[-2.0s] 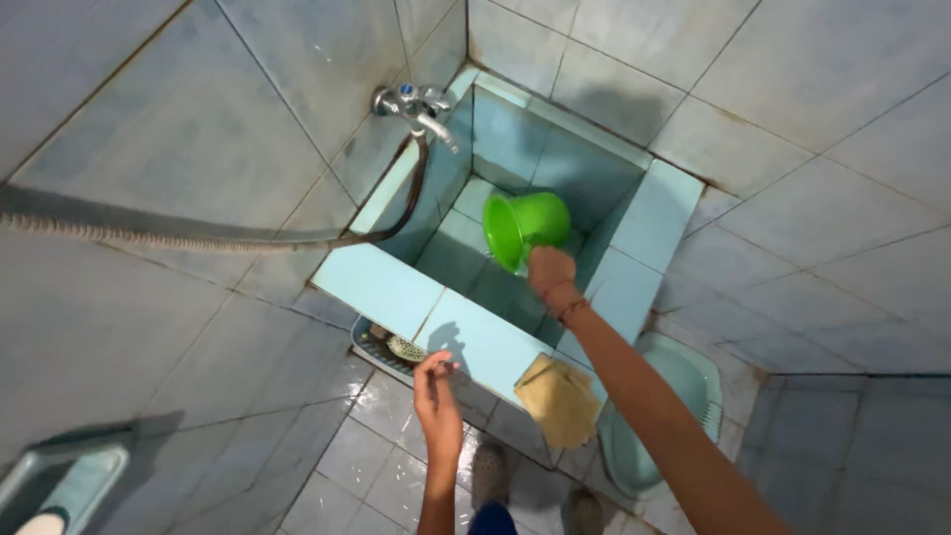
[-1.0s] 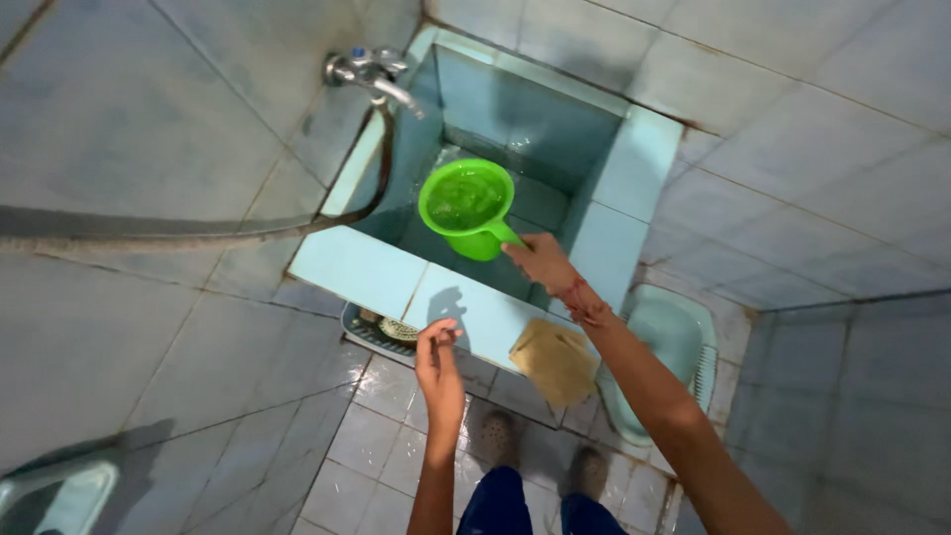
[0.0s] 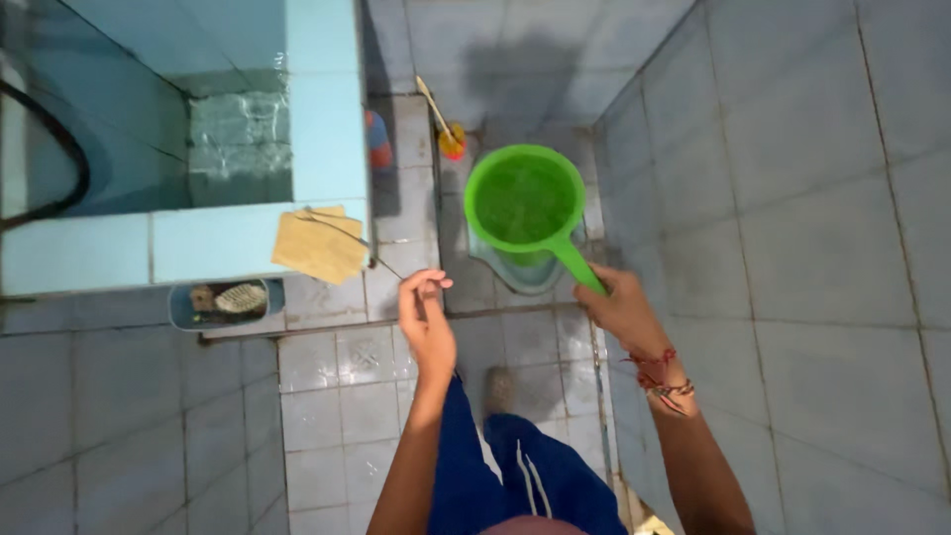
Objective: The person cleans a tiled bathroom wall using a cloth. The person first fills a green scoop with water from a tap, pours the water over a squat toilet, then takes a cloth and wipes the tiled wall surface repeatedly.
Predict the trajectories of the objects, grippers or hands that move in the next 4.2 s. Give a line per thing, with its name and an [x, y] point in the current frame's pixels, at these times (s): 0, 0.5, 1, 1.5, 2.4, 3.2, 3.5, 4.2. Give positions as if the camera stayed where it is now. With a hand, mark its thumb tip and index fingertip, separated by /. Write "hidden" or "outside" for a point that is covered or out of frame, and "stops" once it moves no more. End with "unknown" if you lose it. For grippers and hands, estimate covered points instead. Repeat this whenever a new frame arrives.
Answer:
green plastic water scoop: [526, 205] [576, 274] [581, 268] [578, 264] [617, 268] [633, 224] [620, 280] [642, 244]
left hand: [428, 283]/[434, 275] [497, 343]/[503, 336] [520, 337]/[523, 334] [542, 336]/[547, 327] [573, 363]/[575, 353] [575, 363]/[577, 354] [575, 363]/[578, 352] [576, 351]/[578, 344]
right hand: [572, 289]/[566, 265] [595, 318]/[594, 325] [591, 294]/[597, 288] [592, 298]/[594, 299] [629, 295]/[629, 296] [656, 266]/[662, 263] [645, 308]/[643, 318] [600, 250]/[608, 246]

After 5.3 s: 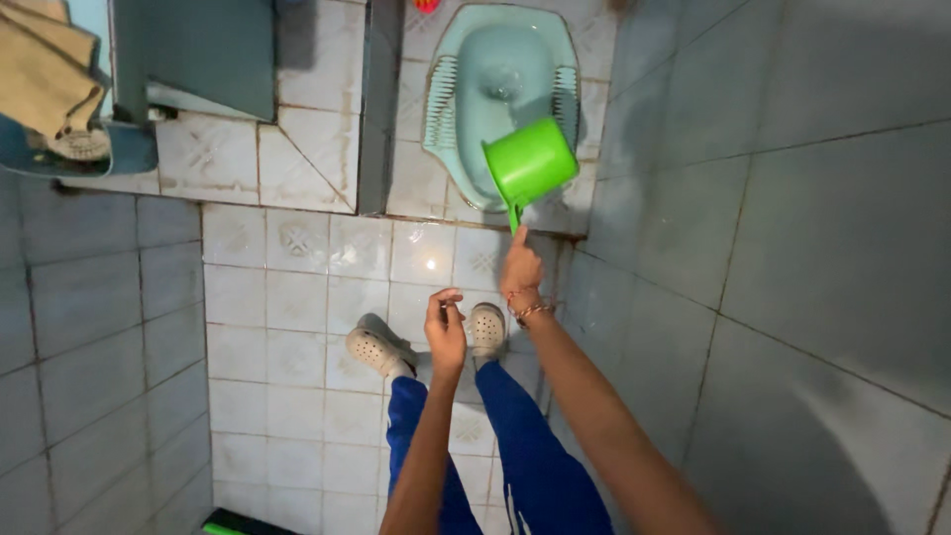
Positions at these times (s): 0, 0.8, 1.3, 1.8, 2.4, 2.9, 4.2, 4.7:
green plastic water scoop: [529, 162] [553, 199] [504, 216] [196, 14] hidden hidden outside outside
yellow cleaning cloth: [48, 68] [48, 68] [48, 68] [48, 68] [48, 68] [48, 68] [48, 68] outside
left hand: [450, 302]/[455, 292] [446, 309]/[452, 299] [372, 279]/[381, 269] [140, 224]/[163, 208] outside outside outside outside
right hand: [516, 248]/[526, 230] [540, 279]/[553, 276] [506, 298]/[520, 299] [332, 233]/[355, 232] outside outside outside outside

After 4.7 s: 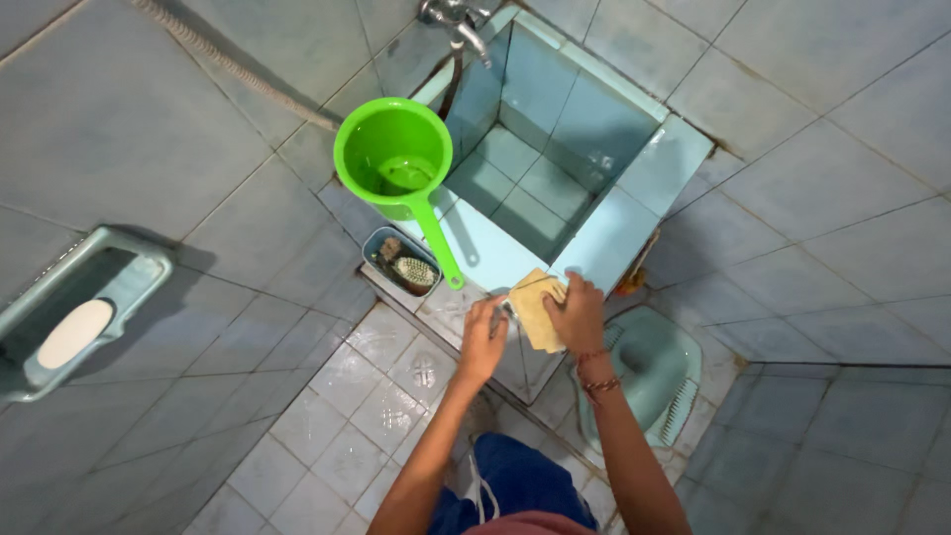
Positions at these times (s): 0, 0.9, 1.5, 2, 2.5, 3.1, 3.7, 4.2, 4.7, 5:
yellow cleaning cloth: [538, 309] [530, 329] [497, 398] outside outside outside outside hidden outside hidden
left hand: [504, 317]/[503, 296] [519, 330]/[504, 316] [477, 395]/[478, 387] [561, 501]/[570, 460] outside outside outside outside outside outside
right hand: [546, 296]/[566, 274] [533, 322]/[538, 307] [499, 403]/[520, 378] outside outside outside outside unknown

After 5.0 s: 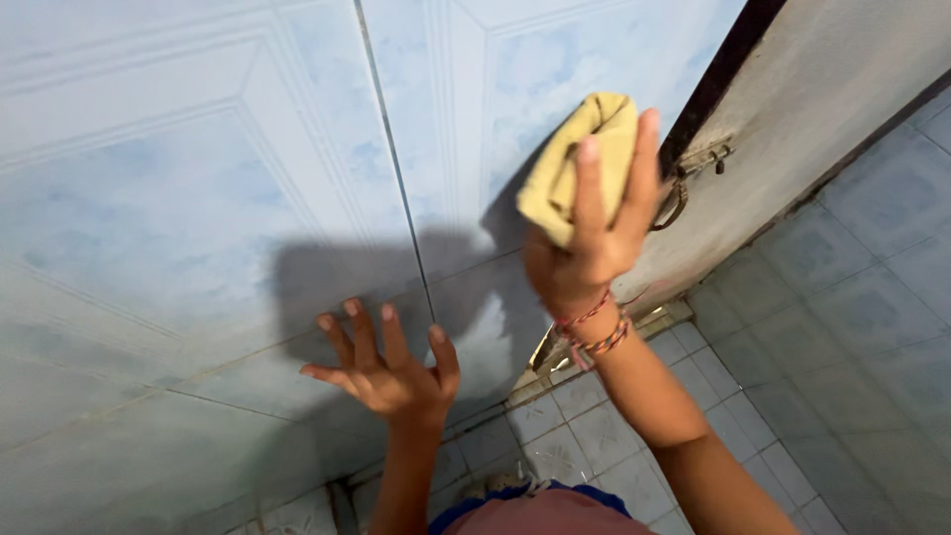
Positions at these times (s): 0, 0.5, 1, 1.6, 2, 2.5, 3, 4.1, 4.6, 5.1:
yellow cleaning cloth: [576, 166] [518, 240] [637, 138] [512, 282] [658, 140] [561, 297] [712, 116] [757, 122] [664, 232] [758, 181]
left hand: [429, 328]/[382, 306] [421, 333]/[378, 295] [420, 349]/[389, 326] [432, 385]/[424, 383] [476, 376]/[478, 370] [501, 372]/[506, 366] [493, 383]/[499, 372] [537, 387]/[548, 322] [543, 350]/[535, 285] [534, 341]/[527, 289]
right hand: [553, 180]/[582, 145] [502, 250]/[490, 242] [608, 155]/[670, 137] [496, 292]/[503, 299] [637, 163]/[707, 129] [553, 302]/[555, 307] [675, 137]/[783, 90] [723, 148]/[815, 120] [640, 256]/[691, 242] [722, 204]/[787, 190]

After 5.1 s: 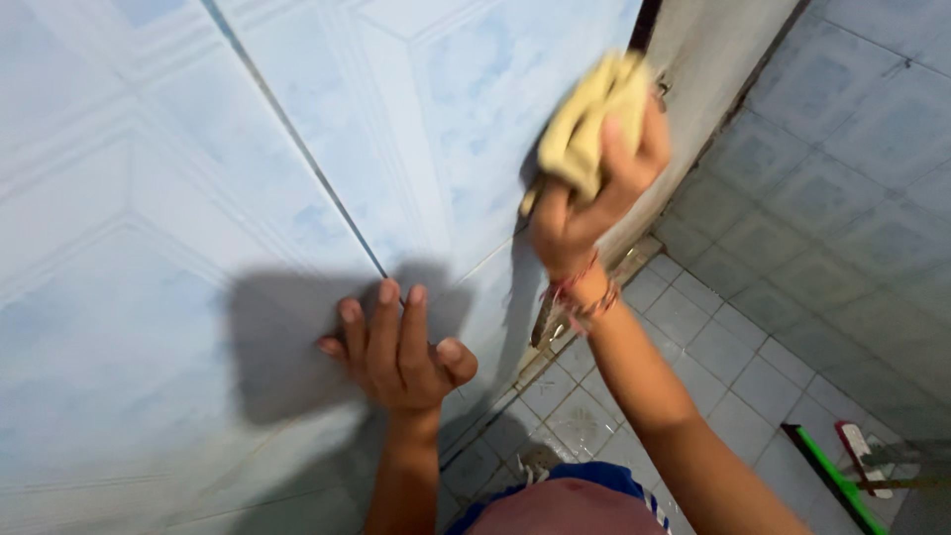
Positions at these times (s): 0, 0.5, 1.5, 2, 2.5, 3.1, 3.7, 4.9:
yellow cleaning cloth: [591, 125] [623, 86] [438, 161] [428, 284] [414, 124] [439, 289] [429, 249] [471, 289]
left hand: [437, 342]/[416, 293] [445, 352]/[421, 302] [444, 402]/[401, 362] [431, 403]/[392, 410] [441, 385]/[409, 404] [426, 379]/[392, 393] [433, 369]/[413, 374] [420, 389]/[413, 351]
right hand: [574, 155]/[613, 127] [599, 120]/[658, 78] [423, 184]/[437, 168] [402, 299]/[403, 314] [381, 134]/[373, 100] [422, 305]/[423, 312] [441, 270]/[443, 247] [455, 301]/[456, 310]

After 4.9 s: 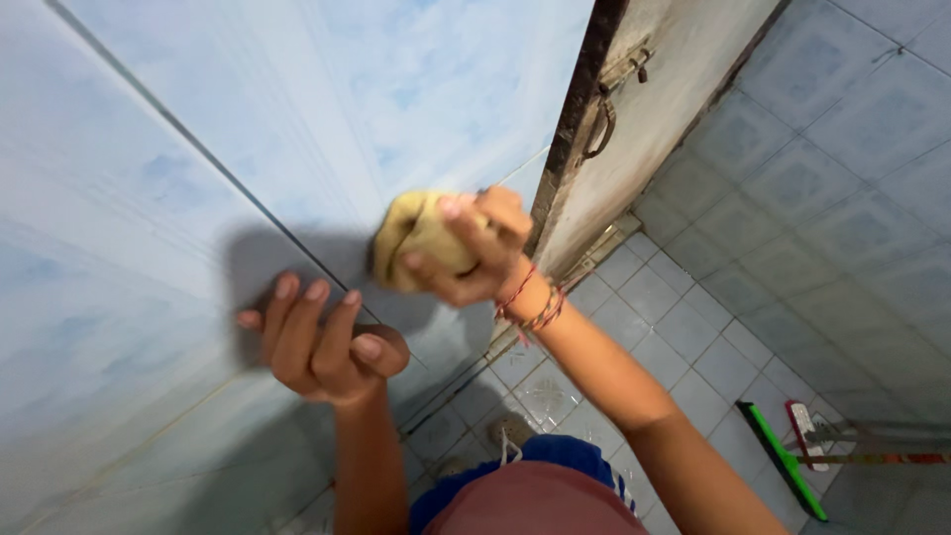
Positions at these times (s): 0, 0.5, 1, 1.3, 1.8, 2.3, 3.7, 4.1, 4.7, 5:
yellow cleaning cloth: [421, 241] [564, 73] [418, 200] outside [504, 89] hidden [385, 150] [382, 213] [351, 54] [324, 266]
left hand: [354, 342]/[350, 301] [359, 341]/[357, 306] [360, 360]/[355, 319] [348, 355]/[348, 318] [352, 329]/[347, 291] [400, 361]/[388, 290] [406, 345]/[398, 284] [347, 429]/[350, 340] [221, 422]/[224, 366] [227, 422]/[228, 368]
right hand: [404, 253]/[401, 261] [535, 114]/[580, 67] [394, 202]/[409, 191] outside [494, 99]/[521, 52] unknown

